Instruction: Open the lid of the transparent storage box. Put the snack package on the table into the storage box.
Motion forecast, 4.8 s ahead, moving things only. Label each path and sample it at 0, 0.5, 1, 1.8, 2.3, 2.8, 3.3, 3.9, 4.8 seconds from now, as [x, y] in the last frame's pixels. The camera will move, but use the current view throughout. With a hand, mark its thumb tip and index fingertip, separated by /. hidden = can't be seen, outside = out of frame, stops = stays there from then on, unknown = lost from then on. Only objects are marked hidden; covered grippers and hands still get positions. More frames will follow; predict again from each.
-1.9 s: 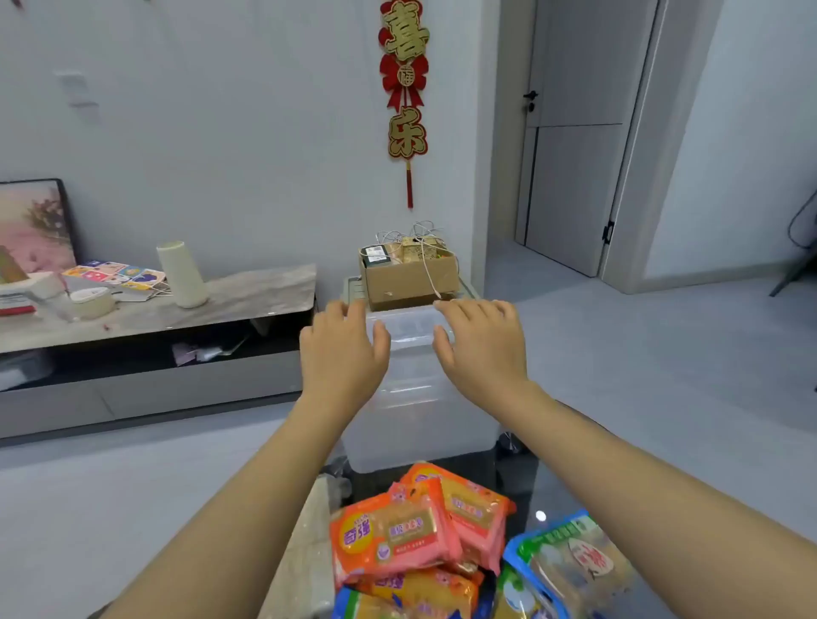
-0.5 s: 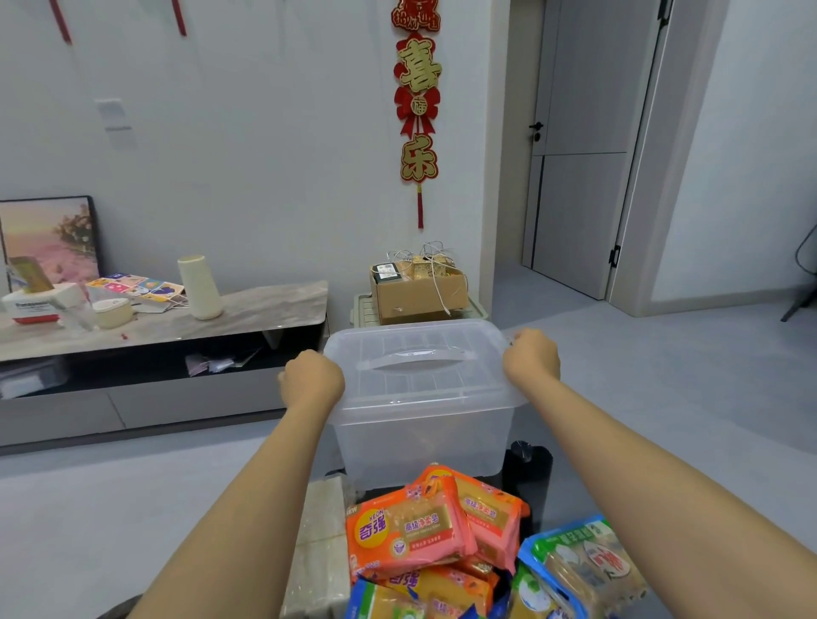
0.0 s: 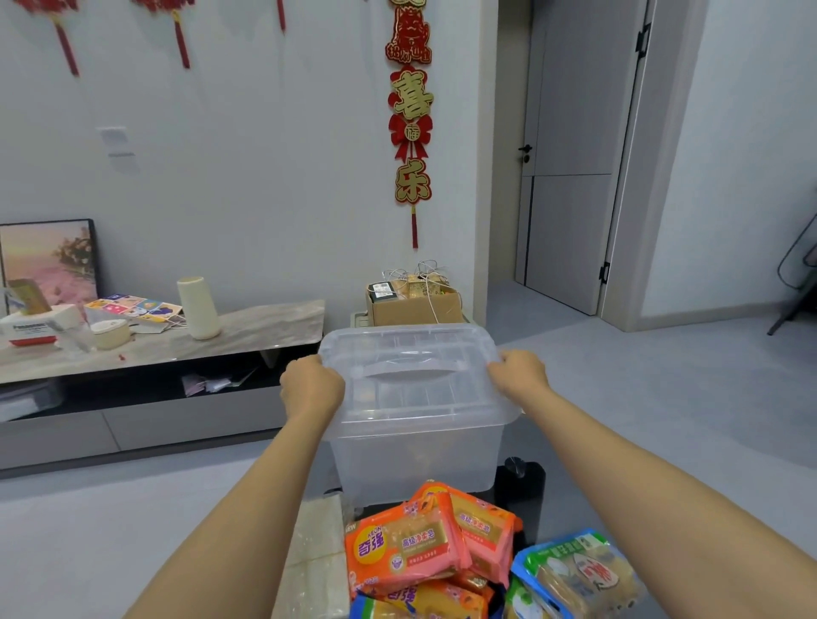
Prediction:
clear plastic box lid: [415, 374] [550, 367] [658, 475] [605, 495] [610, 515] [612, 521] stops
pale tan packet with blue-green edges: [581, 577] [581, 577] [581, 577] [581, 577] [581, 577] [588, 601] [554, 581] [424, 528] [387, 508]
orange packet: [405, 541] [405, 541] [405, 541] [405, 541] [405, 541] [405, 541] [405, 541] [405, 541] [489, 470]
left hand: [319, 381]/[325, 388] [494, 358]/[453, 338] [641, 476]/[580, 417] [586, 493]/[552, 451] [610, 539]/[571, 468] outside/[568, 565] outside/[535, 517] [419, 505]/[411, 476] [379, 480]/[386, 465]
right hand: [498, 367]/[497, 378] [662, 376]/[661, 353] [796, 532]/[790, 514] [674, 528]/[723, 519] [665, 572]/[677, 530] outside/[585, 573] [581, 575]/[577, 559] [450, 499]/[447, 461] [503, 454]/[510, 456]

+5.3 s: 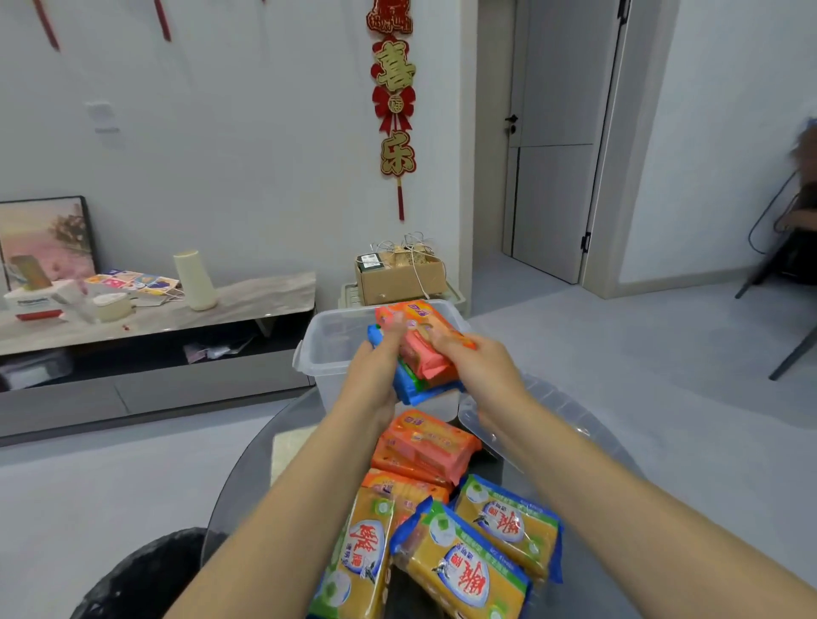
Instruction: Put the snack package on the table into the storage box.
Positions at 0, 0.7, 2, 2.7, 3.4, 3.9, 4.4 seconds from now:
pale tan packet with blue-green edges: [408, 376] [408, 361] [435, 405] stops
orange packet: [421, 337] [424, 336] [434, 376] stops
orange packet: [430, 442] [430, 442] [430, 442] [422, 440] [433, 435] [422, 355] [396, 292]
orange packet: [408, 465] [408, 465] [408, 465] [408, 465] [419, 459] [413, 385] [398, 324]
left hand: [408, 320]/[417, 329] [422, 338]/[413, 342] [411, 315]/[416, 317] [406, 426]/[387, 438] [442, 433]/[411, 413] [416, 349]/[405, 337] [400, 290]/[395, 301]
right hand: [429, 330]/[426, 339] [445, 326]/[435, 321] [442, 336]/[433, 319] [419, 460]/[423, 417] [430, 468]/[433, 420] [425, 360]/[419, 357] [402, 285]/[392, 297]

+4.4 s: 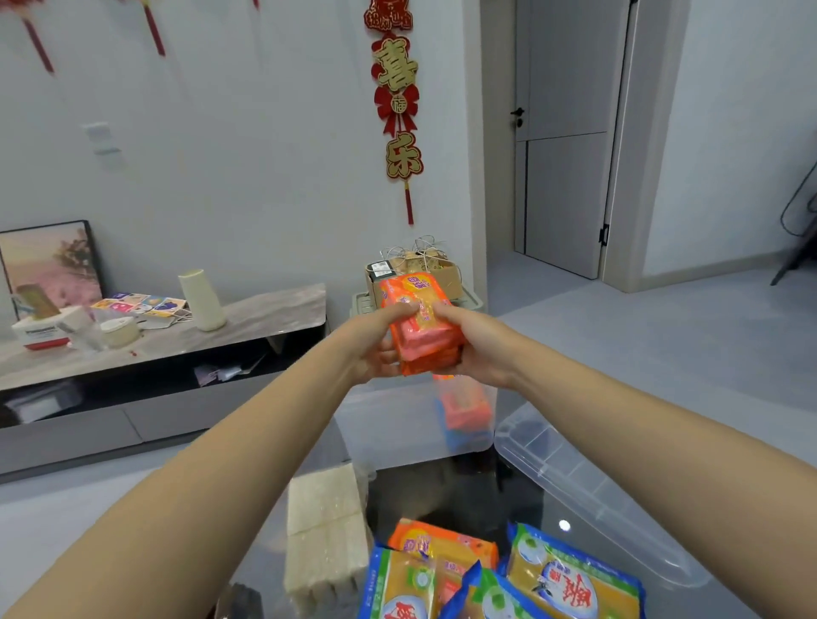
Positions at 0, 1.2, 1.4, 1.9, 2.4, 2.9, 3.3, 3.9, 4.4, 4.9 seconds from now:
orange packet: [419, 313] [419, 404] stops
orange packet: [425, 354] [423, 438] stops
yellow packet with blue-green edges: [572, 583] [572, 583] [572, 583] [572, 583] [568, 579] [569, 571] [556, 490] [539, 538] [514, 540] [466, 412]
yellow packet with blue-green edges: [492, 602] [492, 602] [492, 602] [492, 602] outside outside [515, 586] [504, 595] [501, 604] [480, 492]
left hand: [424, 311]/[418, 323] [426, 375]/[405, 395] [413, 340]/[404, 346] [444, 460]/[455, 451] [525, 609]/[497, 555] [514, 586]/[507, 550] [497, 508]/[494, 479] [509, 487]/[498, 487] [506, 497]/[481, 452] [463, 417]/[465, 412]
right hand: [426, 305]/[416, 320] [427, 365]/[424, 380] [425, 338]/[417, 337] [487, 469]/[471, 454] [546, 597]/[515, 514] [539, 575]/[533, 524] [543, 476]/[549, 444] [522, 526]/[503, 496] [512, 529]/[485, 495] [479, 395]/[461, 405]

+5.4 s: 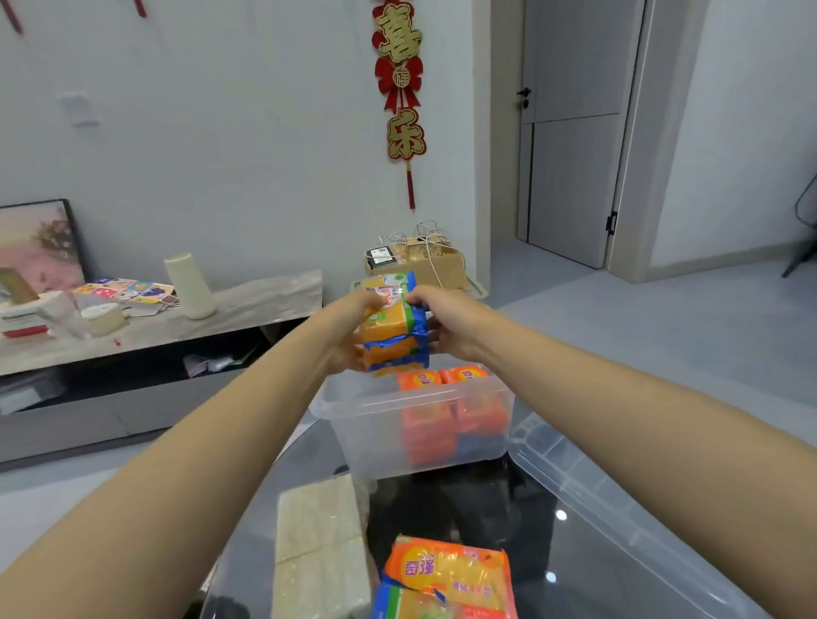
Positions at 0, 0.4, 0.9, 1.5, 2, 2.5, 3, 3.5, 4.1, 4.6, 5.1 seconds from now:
orange packet: [451, 577] [451, 577] [451, 577] [451, 577] [451, 577] [451, 577] [441, 597] [436, 527] [428, 423] [409, 328] [421, 373]
yellow packet with blue-green edges: [389, 309] [378, 373] [375, 404] [374, 412] [373, 421] stops
yellow packet with blue-green edges: [394, 352] [379, 411] [378, 446] [379, 450] stops
yellow packet with blue-green edges: [415, 604] [415, 604] [415, 604] [415, 604] outside outside [464, 554] [468, 574] [482, 408] [454, 304] [460, 357]
left hand: [389, 307]/[389, 311] [368, 377]/[368, 379] [370, 380]/[365, 377] [375, 415]/[395, 384] [426, 585]/[403, 544] [423, 574]/[411, 591] [420, 564]/[400, 546] [460, 576]/[445, 559] [432, 409]/[424, 356] [393, 329]/[384, 296] [415, 378]/[398, 378]
right hand: [405, 304]/[404, 311] [390, 372]/[384, 377] [397, 376]/[395, 389] [430, 416]/[416, 398] [454, 592]/[450, 573] [433, 608]/[426, 587] [448, 541]/[451, 556] [458, 551]/[456, 601] [476, 378]/[466, 409] [448, 272]/[448, 292] [464, 350]/[465, 355]

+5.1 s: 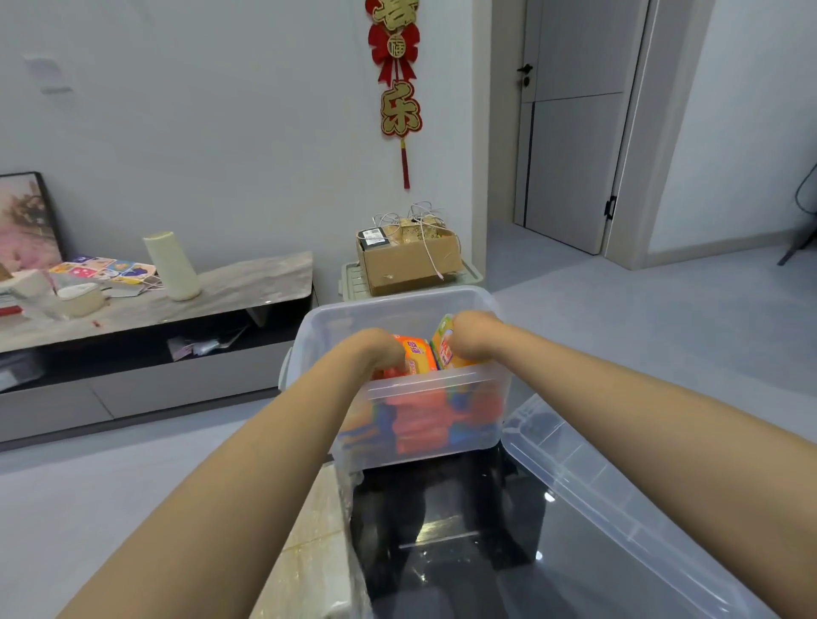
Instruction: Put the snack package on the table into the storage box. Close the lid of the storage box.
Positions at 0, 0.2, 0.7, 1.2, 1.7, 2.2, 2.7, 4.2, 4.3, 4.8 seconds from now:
clear plastic box lid: [625, 504] [625, 504] [625, 504] [625, 504] [625, 504] [625, 504] [625, 504] [625, 504] [664, 482] [690, 489]
yellow packet with blue-green edges: [453, 345] [455, 353] [466, 367] stops
cream-white wrapped pack: [313, 555] [313, 555] [313, 555] [313, 555] [304, 574] [349, 510] [353, 328] [359, 379] stops
left hand: [405, 366]/[387, 365] [398, 357]/[389, 359] [392, 341]/[407, 341] [316, 494]/[335, 468] [309, 566]/[275, 506] [356, 488]/[315, 411] [350, 307]/[326, 284] [546, 488]/[564, 468] [555, 493]/[572, 471] [607, 497]/[619, 465]
right hand: [458, 336]/[459, 342] [467, 332]/[463, 324] [444, 347]/[442, 331] [354, 477]/[350, 454] [319, 566]/[318, 549] [367, 478]/[366, 439] [365, 325]/[368, 320] [609, 527]/[606, 494] [612, 539]/[613, 496] [656, 513]/[649, 477]

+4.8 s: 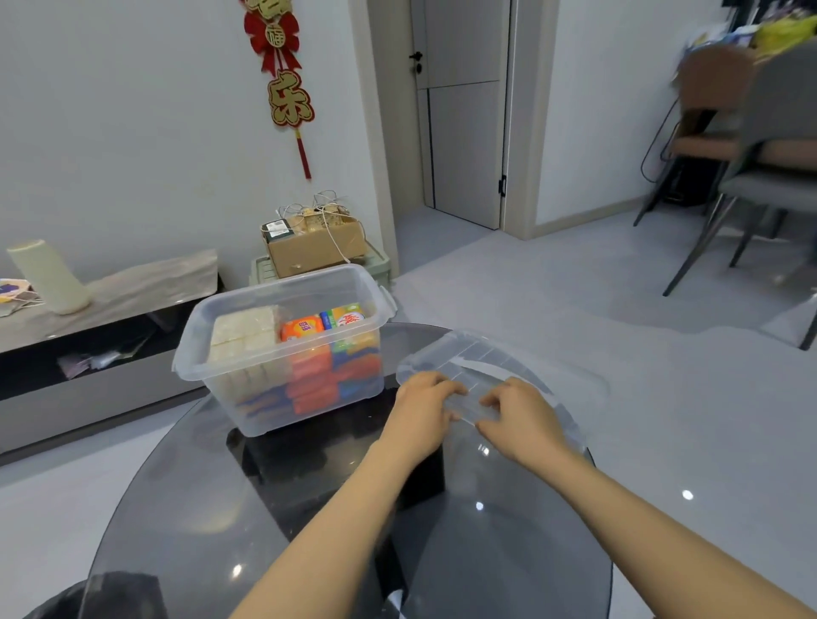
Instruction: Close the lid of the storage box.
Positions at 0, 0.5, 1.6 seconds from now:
clear plastic box lid: [498, 389] [449, 279] [280, 311]
left hand: [452, 409]/[463, 386] [419, 311]/[430, 287] [230, 327]/[234, 318]
right hand: [480, 412]/[481, 390] [453, 328]/[451, 304] [372, 293]/[361, 275]

